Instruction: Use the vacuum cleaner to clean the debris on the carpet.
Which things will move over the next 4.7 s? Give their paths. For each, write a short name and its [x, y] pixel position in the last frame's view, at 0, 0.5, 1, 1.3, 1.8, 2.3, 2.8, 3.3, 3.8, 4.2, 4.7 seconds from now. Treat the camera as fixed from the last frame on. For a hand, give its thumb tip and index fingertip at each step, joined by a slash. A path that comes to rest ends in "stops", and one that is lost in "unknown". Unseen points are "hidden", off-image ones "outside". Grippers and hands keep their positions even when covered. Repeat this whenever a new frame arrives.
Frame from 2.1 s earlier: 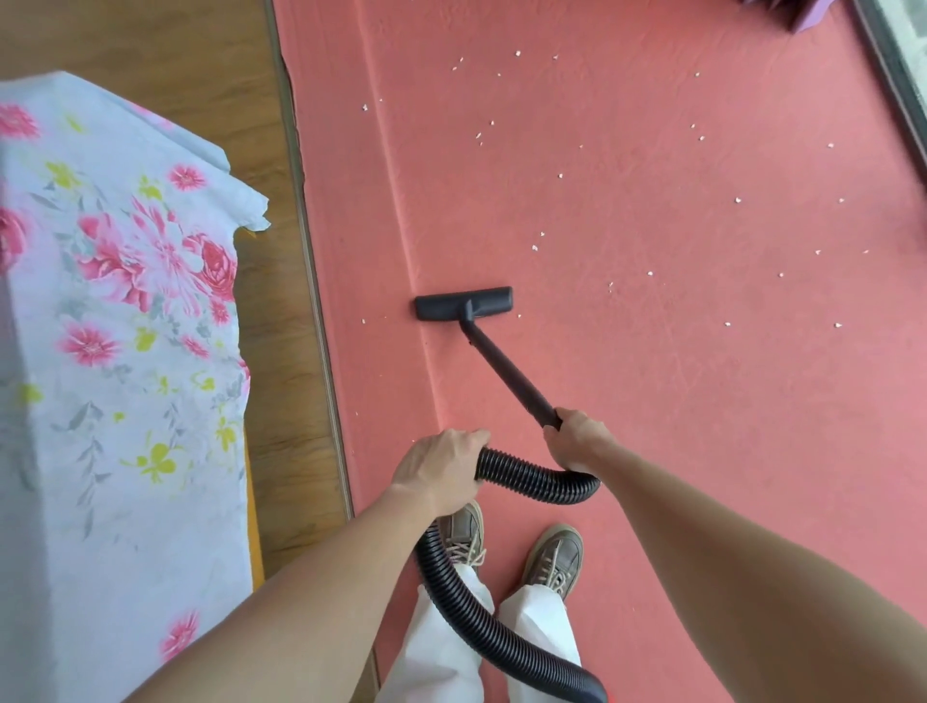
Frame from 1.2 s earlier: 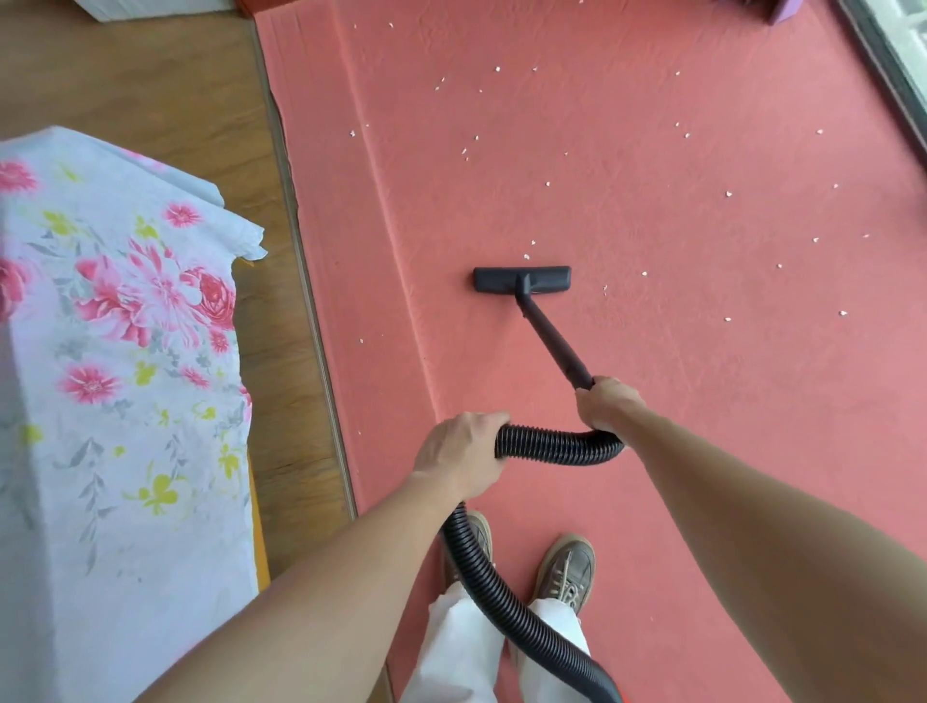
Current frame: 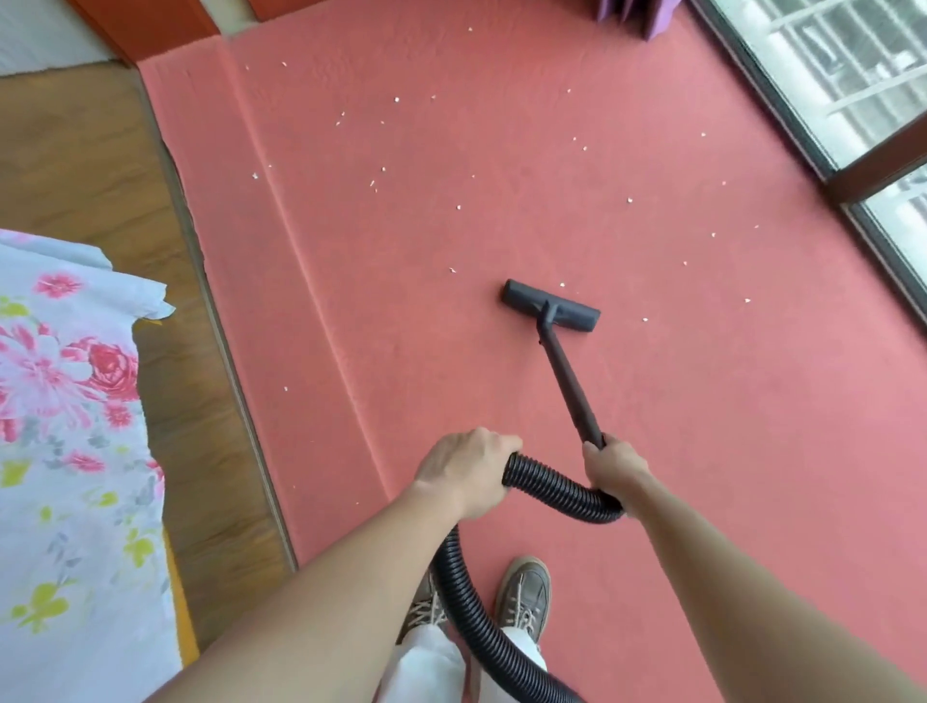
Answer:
red canister vacuum cleaner with black hose and wand: [571, 387] [605, 416] [607, 362] [634, 457] [785, 387] [784, 346] [832, 252] [849, 312] [836, 333] [877, 257] [774, 366]
left hand: [498, 469]/[507, 465] [539, 497]/[546, 491] [539, 453]/[546, 450] [606, 530]/[618, 530] [718, 417]/[727, 417] [749, 354]/[763, 352] [757, 293]/[768, 287] [792, 328]/[808, 321] [793, 339]/[809, 335] [801, 299]/[810, 286] [759, 374]/[769, 363]
right hand: [589, 445]/[589, 445] [618, 480]/[616, 473] [615, 420]/[623, 416] [654, 523]/[647, 517] [770, 439]/[770, 451] [798, 420]/[787, 433] [809, 314]/[809, 329] [839, 376]/[823, 395] [832, 402]/[814, 413] [860, 317]/[860, 336] [782, 437]/[762, 441]

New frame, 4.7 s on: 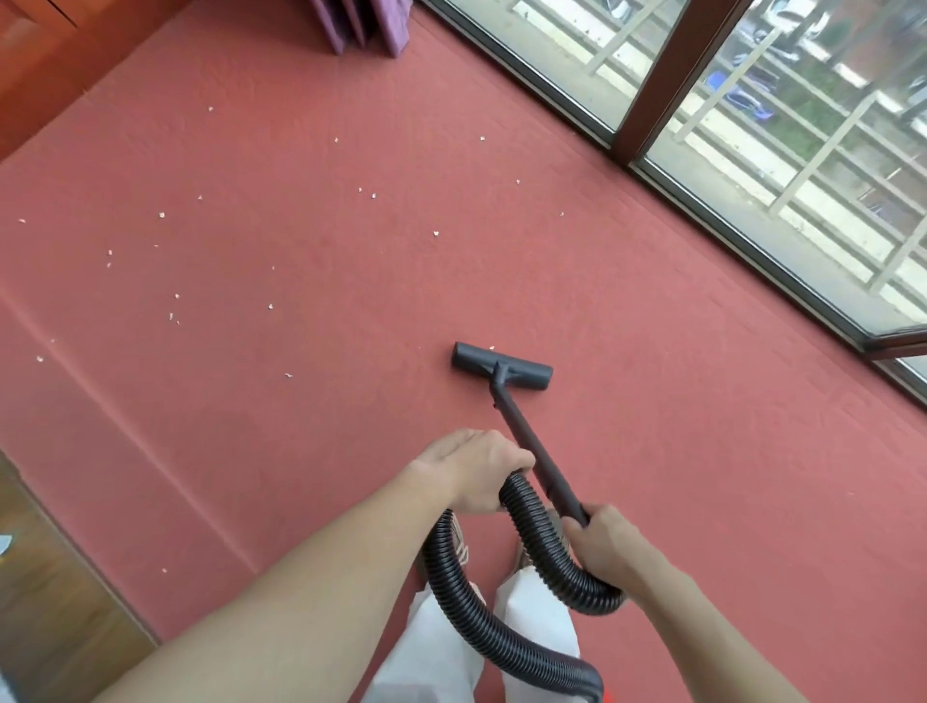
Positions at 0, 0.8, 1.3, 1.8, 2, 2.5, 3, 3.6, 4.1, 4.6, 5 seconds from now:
red canister vacuum cleaner with black hose and wand: [537, 454] [522, 426] [491, 309] [456, 196] [466, 202] [552, 133] [602, 219] [562, 193] [495, 76] [420, 151] [355, 103]
left hand: [511, 488]/[512, 478] [482, 473]/[487, 467] [446, 353]/[456, 344] [395, 246]/[398, 236] [412, 243]/[415, 233] [503, 185]/[500, 174] [550, 235]/[561, 230] [532, 206]/[539, 201] [443, 123]/[444, 116] [388, 161]/[394, 151] [315, 167]/[313, 151]
right hand: [567, 520]/[562, 516] [554, 487]/[558, 484] [535, 342]/[550, 347] [492, 244]/[508, 252] [506, 249]/[523, 260] [580, 184]/[598, 201] [620, 280]/[616, 294] [593, 244]/[591, 258] [525, 128]/[539, 145] [470, 190]/[475, 206] [401, 147]/[414, 160]

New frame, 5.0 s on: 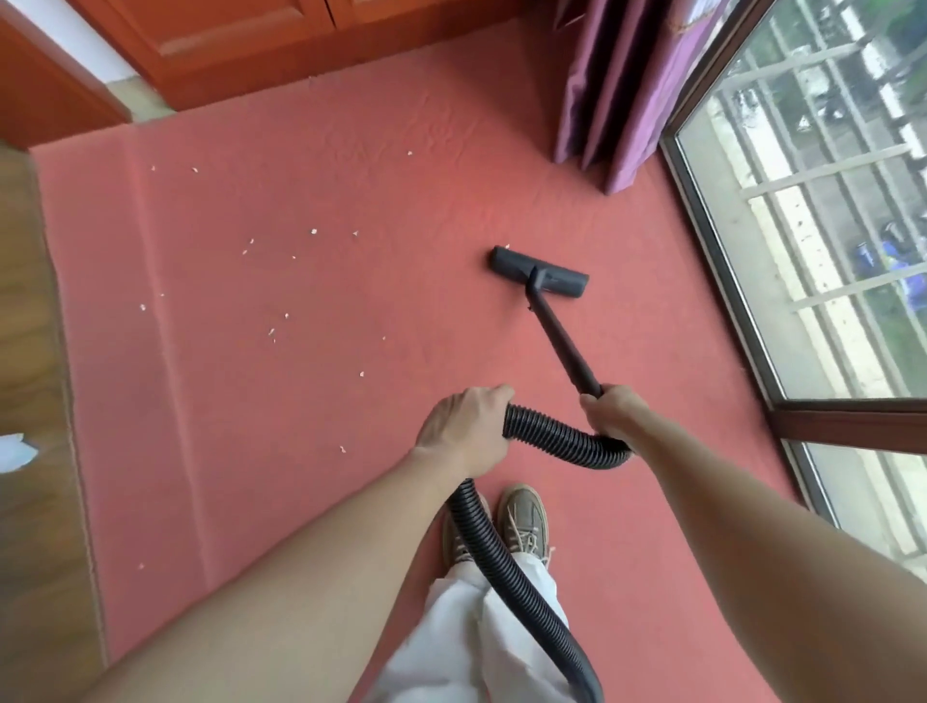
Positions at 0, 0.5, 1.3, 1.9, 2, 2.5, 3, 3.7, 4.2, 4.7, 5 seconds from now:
red canister vacuum cleaner with black hose and wand: [566, 349] [555, 363] [495, 417] [301, 548] [301, 560] [304, 521] [292, 595] [233, 566] [145, 405] [147, 380] [138, 298]
left hand: [494, 424]/[503, 418] [514, 395]/[523, 389] [456, 484]/[456, 478] [234, 627]/[229, 620] [242, 637]/[233, 635] [231, 636]/[218, 632] [228, 701]/outside [176, 629]/[170, 631] [82, 506]/[56, 505] [84, 460]/[66, 454] [87, 396]/[67, 388]
right hand: [583, 397]/[586, 401] [595, 410]/[599, 417] [540, 472]/[546, 473] [363, 601]/[379, 603] [366, 615]/[381, 617] [363, 558]/[388, 553] [359, 618]/[379, 612] [303, 575]/[327, 570] [218, 420]/[256, 420] [217, 412]/[248, 418] [215, 331]/[243, 327]

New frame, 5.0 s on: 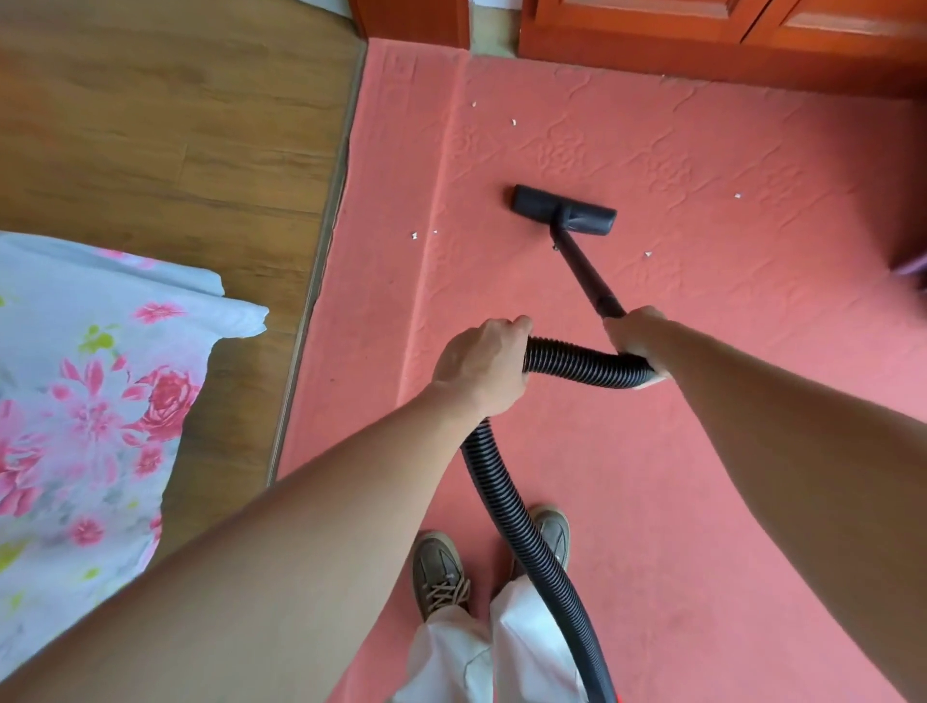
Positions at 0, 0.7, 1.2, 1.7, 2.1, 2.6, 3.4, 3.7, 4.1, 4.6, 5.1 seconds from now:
red canister vacuum cleaner with black hose and wand: [587, 275] [696, 298] [626, 337] [408, 305] [414, 317] [386, 338] [317, 660] [265, 593] [308, 649] [390, 446] [530, 307]
left hand: [515, 360]/[517, 348] [610, 370]/[617, 362] [546, 406]/[551, 397] [373, 409]/[369, 394] [362, 416]/[362, 403] [353, 459]/[348, 451] outside/[347, 695] outside outside [333, 566]/[330, 562] [455, 378]/[458, 364]
right hand: [611, 332]/[624, 336] [704, 353]/[713, 368] [637, 396]/[635, 405] [458, 341]/[473, 353] [458, 364]/[467, 380] [441, 370]/[462, 382] [410, 684]/[427, 696] [337, 604]/[369, 595] [388, 674]/[411, 680] [453, 482]/[465, 487] [562, 350]/[579, 365]

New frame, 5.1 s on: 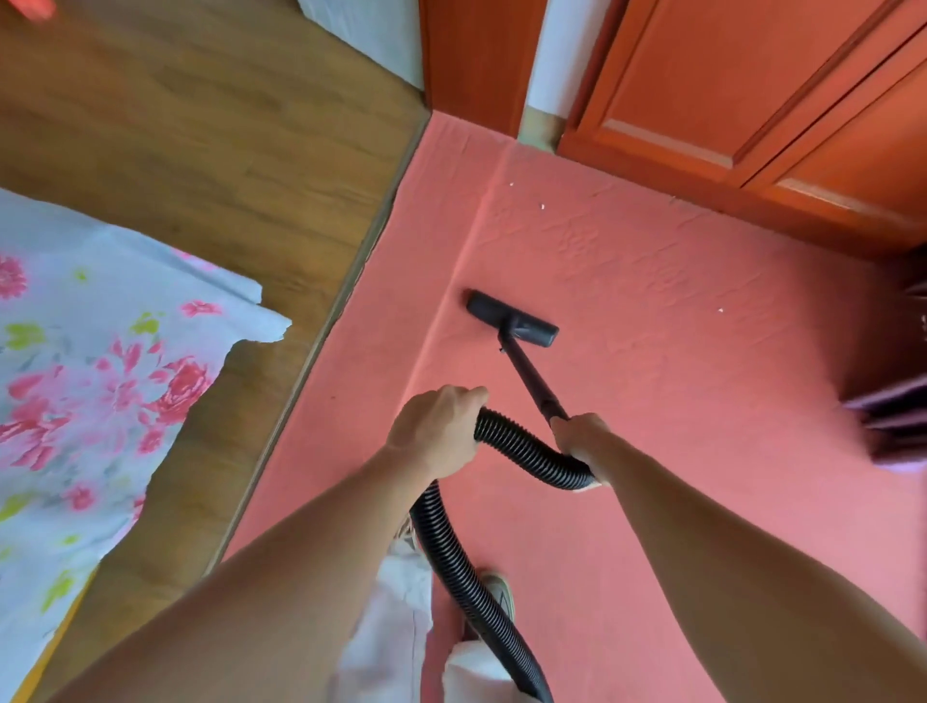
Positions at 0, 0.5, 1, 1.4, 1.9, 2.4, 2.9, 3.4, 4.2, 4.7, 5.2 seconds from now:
red canister vacuum cleaner with black hose and wand: [535, 381] [556, 260] [577, 191] [568, 154] [570, 148] [710, 253] [847, 373] [803, 394] [815, 436] outside outside
left hand: [465, 429]/[470, 419] [487, 317]/[489, 309] [537, 228]/[540, 218] [520, 200]/[521, 189] [519, 201]/[519, 192] [651, 256]/[657, 249] [766, 326]/[780, 323] [742, 344]/[758, 356] [785, 367]/[797, 371] [879, 347]/[902, 350] outside
right hand: [554, 421]/[565, 436] [570, 312]/[586, 330] [591, 245]/[598, 268] [576, 209]/[582, 231] [575, 202]/[587, 219] [695, 305]/[692, 328] [794, 410]/[777, 435] [757, 429]/[747, 454] [754, 457]/[730, 482] [876, 430]/[851, 452] [905, 603]/[866, 596]

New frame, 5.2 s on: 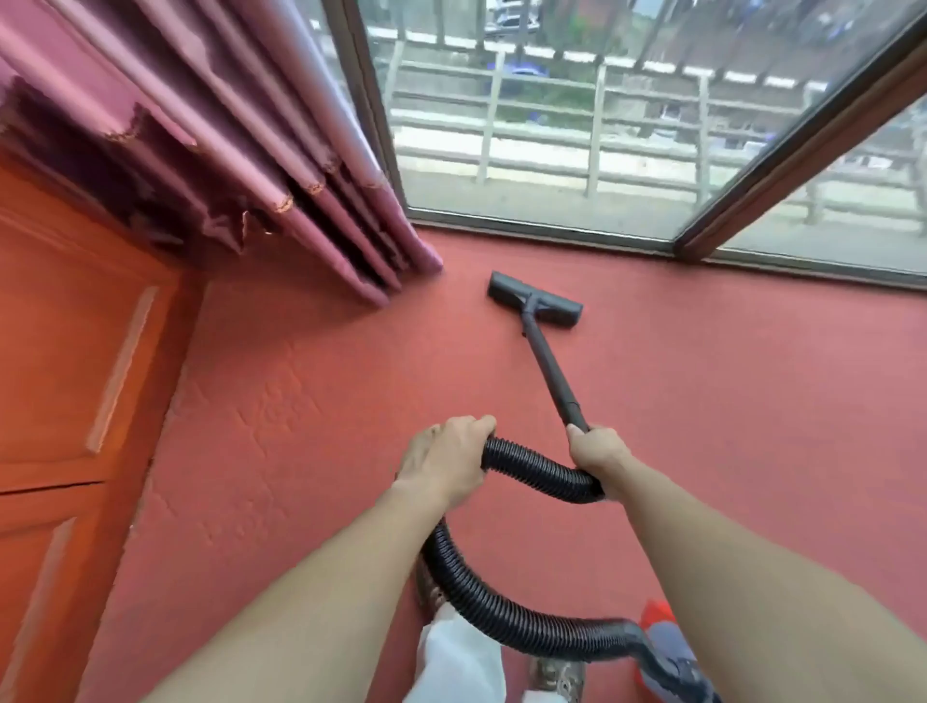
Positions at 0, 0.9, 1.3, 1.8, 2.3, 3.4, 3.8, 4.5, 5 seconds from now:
red canister vacuum cleaner with black hose and wand: [553, 375] outside outside outside outside outside outside outside outside
left hand: [477, 449]/[484, 442] outside outside outside outside outside outside outside outside
right hand: [573, 429]/[572, 441] outside outside outside outside outside outside outside outside

